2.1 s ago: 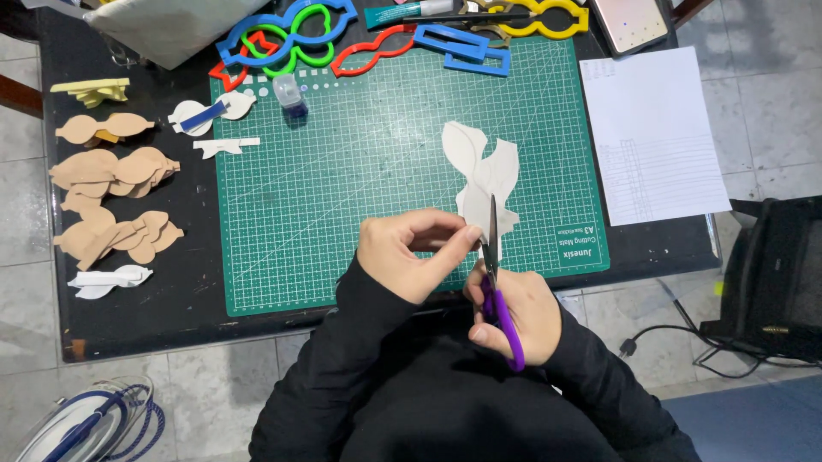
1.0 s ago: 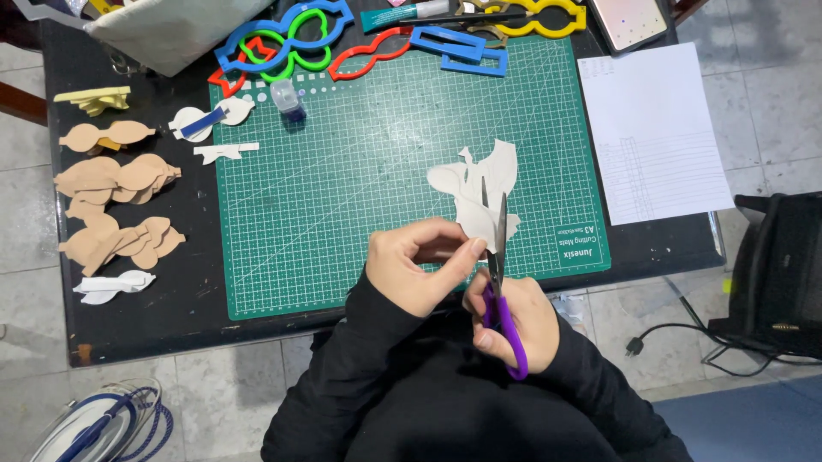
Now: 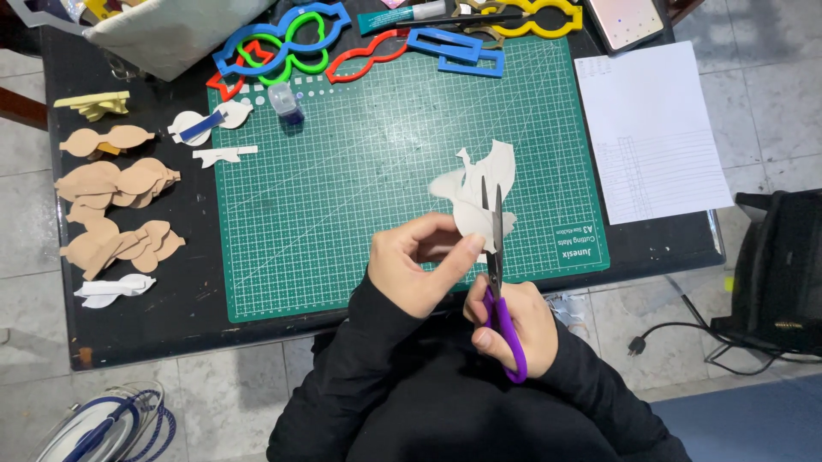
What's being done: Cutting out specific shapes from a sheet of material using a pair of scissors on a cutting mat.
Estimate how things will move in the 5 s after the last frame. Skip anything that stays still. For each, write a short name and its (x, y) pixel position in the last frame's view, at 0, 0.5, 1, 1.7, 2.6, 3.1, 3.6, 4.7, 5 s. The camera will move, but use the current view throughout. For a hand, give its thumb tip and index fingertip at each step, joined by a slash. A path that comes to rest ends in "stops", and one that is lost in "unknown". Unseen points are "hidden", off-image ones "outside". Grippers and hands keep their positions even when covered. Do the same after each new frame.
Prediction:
white bow-shaped piece of material: (471, 217) (470, 212) (467, 213) (469, 210) (470, 211) (473, 217) (474, 218) (480, 234) (487, 240)
left hand: (480, 241)/(478, 237) (478, 236)/(477, 237) (474, 239)/(471, 240) (475, 242)/(455, 179) (476, 248)/(447, 170) (479, 254)/(455, 173) (475, 248)/(456, 168) (476, 257)/(476, 183) (478, 262)/(483, 188)
right hand: (472, 334)/(480, 317) (480, 334)/(481, 314) (478, 338)/(486, 323) (480, 342)/(483, 319) (485, 343)/(495, 330) (490, 341)/(496, 328) (488, 343)/(500, 332) (492, 350)/(511, 336) (497, 349)/(501, 329)

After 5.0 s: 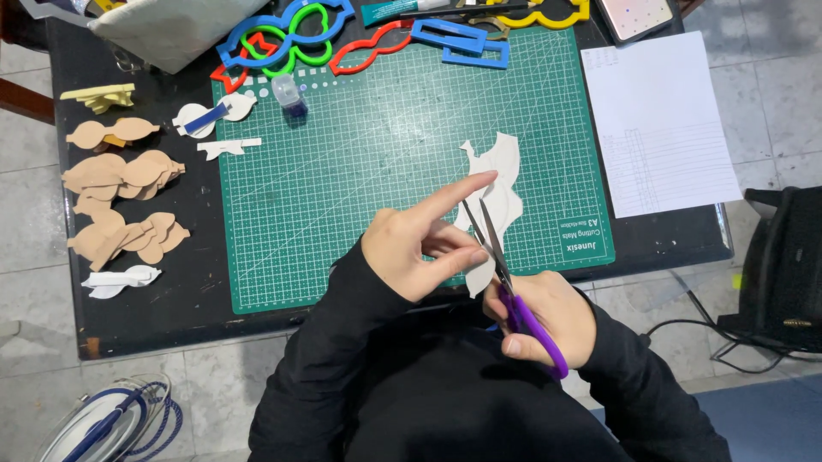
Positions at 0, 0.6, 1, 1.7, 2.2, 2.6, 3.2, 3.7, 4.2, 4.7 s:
left hand: (483, 256)/(488, 180) (481, 255)/(486, 178) (486, 247)/(454, 212) (491, 243)/(485, 241) (492, 240)/(486, 241) (491, 225)/(481, 225) (495, 235)/(482, 233) (496, 232)/(484, 233) (495, 237)/(482, 240) (491, 238)/(478, 238)
right hand: (502, 345)/(506, 324) (498, 341)/(513, 327) (488, 334)/(506, 320) (471, 334)/(482, 309) (473, 326)/(485, 311) (477, 332)/(484, 310) (483, 337)/(483, 309) (483, 332)/(483, 317) (488, 334)/(481, 310) (487, 333)/(490, 319)

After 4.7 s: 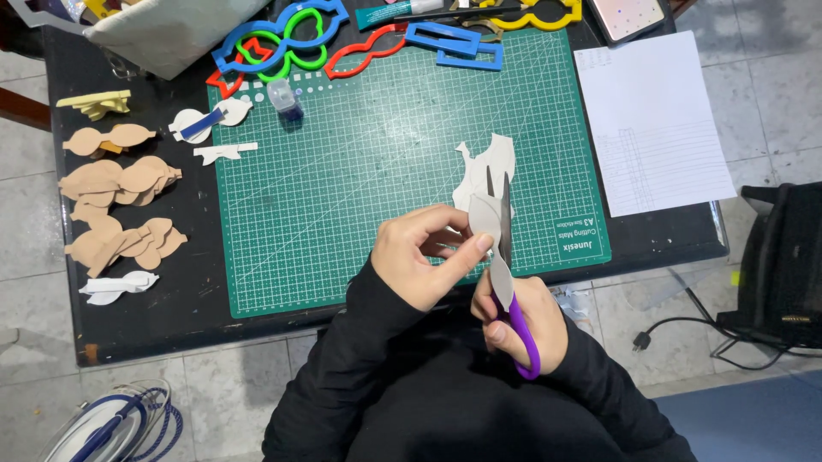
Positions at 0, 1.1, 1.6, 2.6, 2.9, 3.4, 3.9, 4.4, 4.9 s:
purple-handled scissors: (506, 284) (503, 282) (501, 281) (503, 284) (503, 283) (506, 288) (505, 286) (494, 279) (541, 245)
white bow-shaped piece of material: (489, 237) (483, 249) (482, 260) (484, 260) (484, 260) (483, 262) (486, 260) (483, 262) (356, 237)
left hand: (486, 239)/(474, 239) (484, 245)/(479, 246) (485, 245)/(481, 248) (484, 246)/(483, 251) (481, 247)/(480, 252) (483, 248)/(477, 256) (483, 249)/(480, 257) (484, 246)/(481, 258) (349, 234)/(357, 238)
right hand: (484, 333)/(488, 319) (483, 334)/(497, 323) (483, 340)/(484, 330) (485, 351)/(487, 321) (487, 349)/(490, 323) (490, 347)/(502, 328) (486, 344)/(497, 327) (471, 329)/(488, 319) (506, 281)/(523, 286)

